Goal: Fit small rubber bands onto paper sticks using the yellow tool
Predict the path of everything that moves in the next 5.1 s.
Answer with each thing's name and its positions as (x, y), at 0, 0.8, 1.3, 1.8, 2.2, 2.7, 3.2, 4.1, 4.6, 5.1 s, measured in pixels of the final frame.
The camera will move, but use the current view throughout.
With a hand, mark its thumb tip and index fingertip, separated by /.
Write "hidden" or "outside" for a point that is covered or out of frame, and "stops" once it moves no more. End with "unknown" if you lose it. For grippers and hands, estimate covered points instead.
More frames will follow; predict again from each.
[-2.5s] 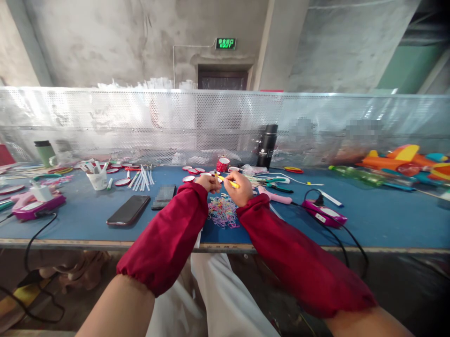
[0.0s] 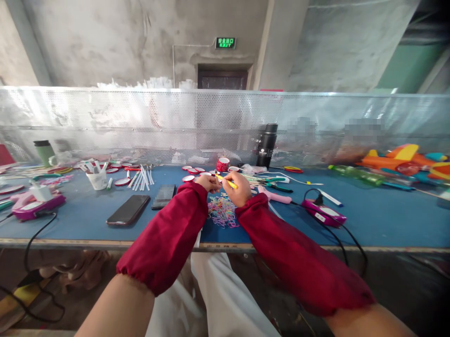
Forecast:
yellow pen-shaped tool: (229, 183) (229, 183) (228, 182) (228, 183) (229, 183) (228, 182) (233, 180) (234, 179) stops
right hand: (225, 179)/(225, 182) (225, 179)/(225, 182) (224, 179)/(226, 182) (224, 180)/(226, 183) (225, 180)/(226, 183) (225, 179)/(226, 182) (229, 177)/(230, 179) (230, 177)/(232, 177) stops

